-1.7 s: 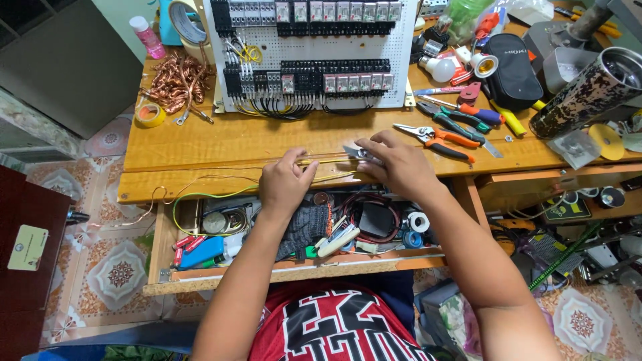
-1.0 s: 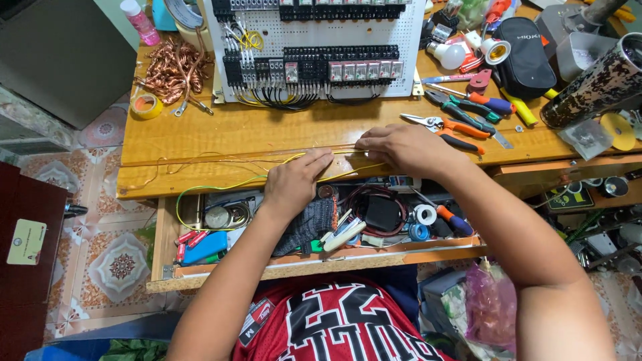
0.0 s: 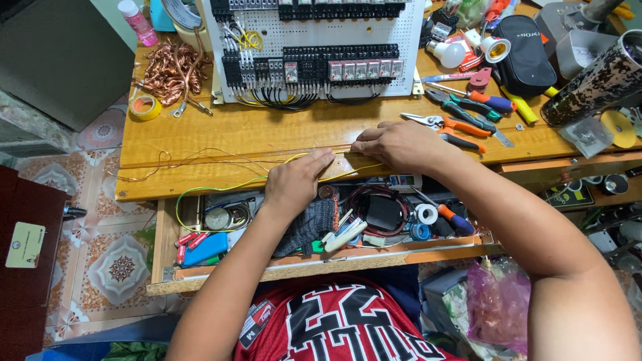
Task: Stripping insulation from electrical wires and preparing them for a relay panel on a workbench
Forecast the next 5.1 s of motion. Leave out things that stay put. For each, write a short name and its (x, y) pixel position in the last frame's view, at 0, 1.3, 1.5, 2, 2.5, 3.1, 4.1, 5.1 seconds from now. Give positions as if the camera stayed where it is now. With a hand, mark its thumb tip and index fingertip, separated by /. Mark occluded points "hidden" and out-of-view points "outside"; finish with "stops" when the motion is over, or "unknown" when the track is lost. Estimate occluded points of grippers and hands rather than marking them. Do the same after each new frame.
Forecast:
right hand: (366, 152)/(358, 152) (376, 150)/(360, 149) (377, 148)/(359, 148) (379, 148)/(362, 147) (375, 153)/(366, 152) (373, 154)/(363, 151) (386, 147)/(371, 146) (378, 154)/(368, 152)

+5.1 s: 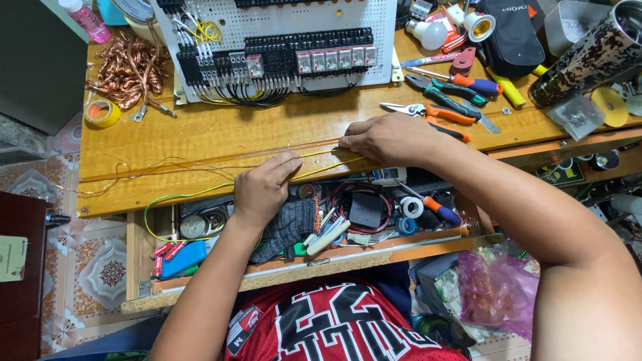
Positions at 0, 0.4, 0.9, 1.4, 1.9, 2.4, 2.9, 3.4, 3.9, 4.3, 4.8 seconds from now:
white utility knife: hidden hidden hidden hidden (365, 144) (376, 134) (368, 122) (406, 145) stops
yellow-green insulated wire: (227, 185) (226, 186) (226, 185) (225, 185) (225, 185) (228, 185) (274, 165) (267, 174) (272, 161) (269, 184) (282, 189)
thin bare copper wire: (171, 157) (171, 158) (171, 158) (169, 159) (169, 159) (167, 160) (179, 175) (179, 175) (163, 180) (165, 187) (179, 185)
left hand: (283, 169)/(300, 167) (283, 168)/(301, 166) (282, 169)/(299, 167) (284, 167)/(301, 166) (283, 167)/(300, 165) (286, 168)/(299, 161) (317, 228)/(323, 214) (319, 230)/(325, 212) (284, 160)/(282, 155) (248, 189)/(263, 166) (247, 174)/(236, 128)
right hand: (354, 149)/(343, 147) (363, 144)/(347, 145) (369, 142)/(352, 144) (371, 144)/(355, 145) (374, 145)/(360, 143) (385, 137)/(379, 131) (372, 128)/(370, 114) (361, 204)/(350, 185) (428, 169)/(424, 141) (262, 190)/(246, 170) (253, 190)/(253, 190)

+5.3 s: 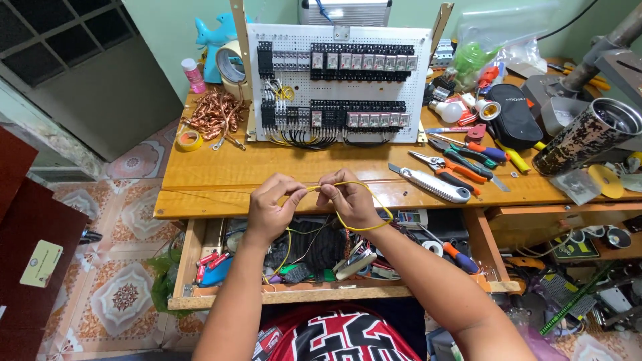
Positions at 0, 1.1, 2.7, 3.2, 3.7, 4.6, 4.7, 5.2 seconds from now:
yellow-green insulated wire: (314, 189) (365, 208) (422, 206) (422, 208) (420, 236) (375, 204) (364, 219) (369, 242)
thin bare copper wire: (216, 193) (234, 200) (237, 198) (245, 198) (273, 202) (219, 212) (222, 214) (195, 203)
left hand: (307, 189)/(307, 187) (327, 203)/(329, 199) outside (405, 344)/(414, 340) (398, 247)/(403, 235) (351, 215)/(330, 162) (348, 217)/(354, 187) (281, 232)/(283, 227)
right hand: (324, 185)/(323, 185) (408, 222)/(400, 212) (478, 208)/(477, 210) (477, 208)/(479, 207) (483, 201)/(486, 196) (446, 259)/(417, 257) (445, 259)/(416, 256) (481, 259)/(486, 257)

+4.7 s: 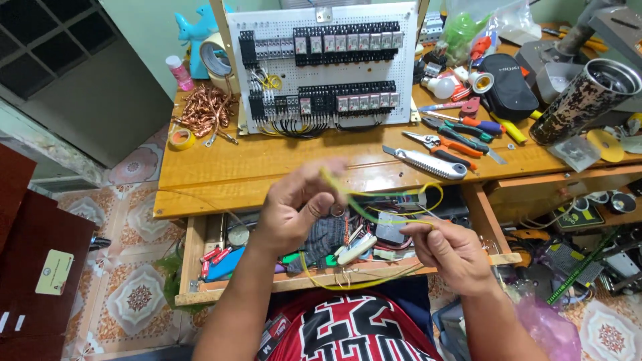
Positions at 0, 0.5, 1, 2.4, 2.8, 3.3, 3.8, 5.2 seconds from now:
yellow-green insulated wire: (351, 197) (357, 219) (303, 178) (300, 190) (281, 177) (284, 177) (292, 177) (297, 179)
thin bare copper wire: (211, 204) (181, 193) (167, 191) (237, 210) (197, 189) (231, 177) (231, 183) (227, 193)
left hand: (332, 195)/(336, 165) (268, 215)/(270, 210) (233, 184)/(236, 180) (221, 205)/(220, 205) (123, 181)/(126, 181) (151, 189)/(154, 184) (154, 206)/(157, 199) (155, 184)/(166, 190)
right hand: (435, 231)/(406, 229) (469, 227)/(474, 225) (429, 179)/(421, 185) (394, 222)/(382, 209) (395, 218)/(385, 208) (400, 217)/(390, 208) (400, 215)/(389, 207) (397, 220)/(386, 214)

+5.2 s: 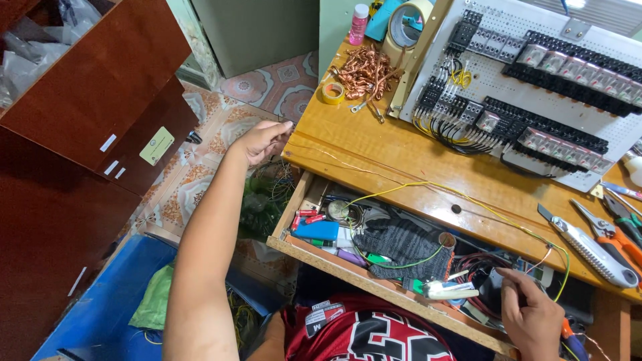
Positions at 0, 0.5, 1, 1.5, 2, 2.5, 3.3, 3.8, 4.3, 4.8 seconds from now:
yellow-green insulated wire: (416, 183) (416, 183) (416, 183) (424, 172) (423, 173) (421, 174) (432, 163) (426, 167) (425, 182) (424, 184)
thin bare copper wire: (346, 163) (349, 163) (343, 167) (360, 163) (349, 165) (350, 165) (382, 153) (365, 150) (356, 178) (376, 184)
left hand: (291, 124)/(296, 133) (295, 134)/(293, 140) (289, 138)/(287, 136) (287, 135)/(289, 139) (290, 127)/(292, 129) (291, 128)/(293, 120) (290, 132)/(285, 121) (249, 82)/(252, 74) (296, 148)/(297, 128) (325, 179)/(323, 165)

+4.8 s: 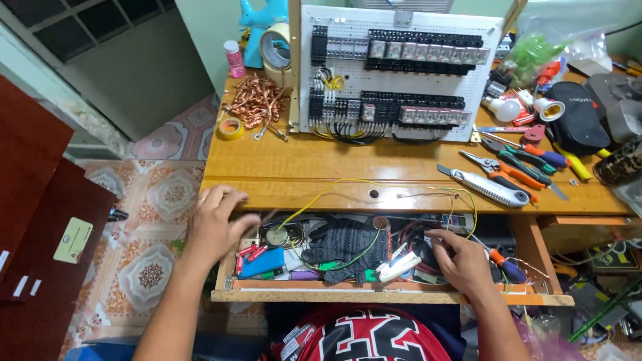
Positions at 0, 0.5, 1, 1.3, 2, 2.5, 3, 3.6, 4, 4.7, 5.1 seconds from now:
yellow-green insulated wire: (346, 182) (374, 209) (373, 213) (368, 200) (374, 199) (357, 199) (326, 184) stops
thin bare copper wire: (301, 199) (278, 222) (289, 239) (275, 224) (293, 211) (284, 206) (278, 180) (285, 179) (278, 179) (285, 178) (279, 181)
left hand: (252, 213)/(245, 200) (261, 251)/(257, 230) (252, 280)/(263, 264) (232, 248)/(234, 242) (250, 218)/(247, 219) (230, 204)/(223, 208) (195, 177)/(195, 181) (216, 186)/(209, 178) (197, 193)/(201, 194) (210, 193)/(212, 184) (196, 184)/(198, 186)
right hand: (436, 243)/(427, 235) (436, 244)/(428, 234) (434, 240)/(428, 229) (447, 231)/(445, 216) (487, 214)/(486, 209) (447, 231)/(448, 224) (459, 232)/(460, 224) stops

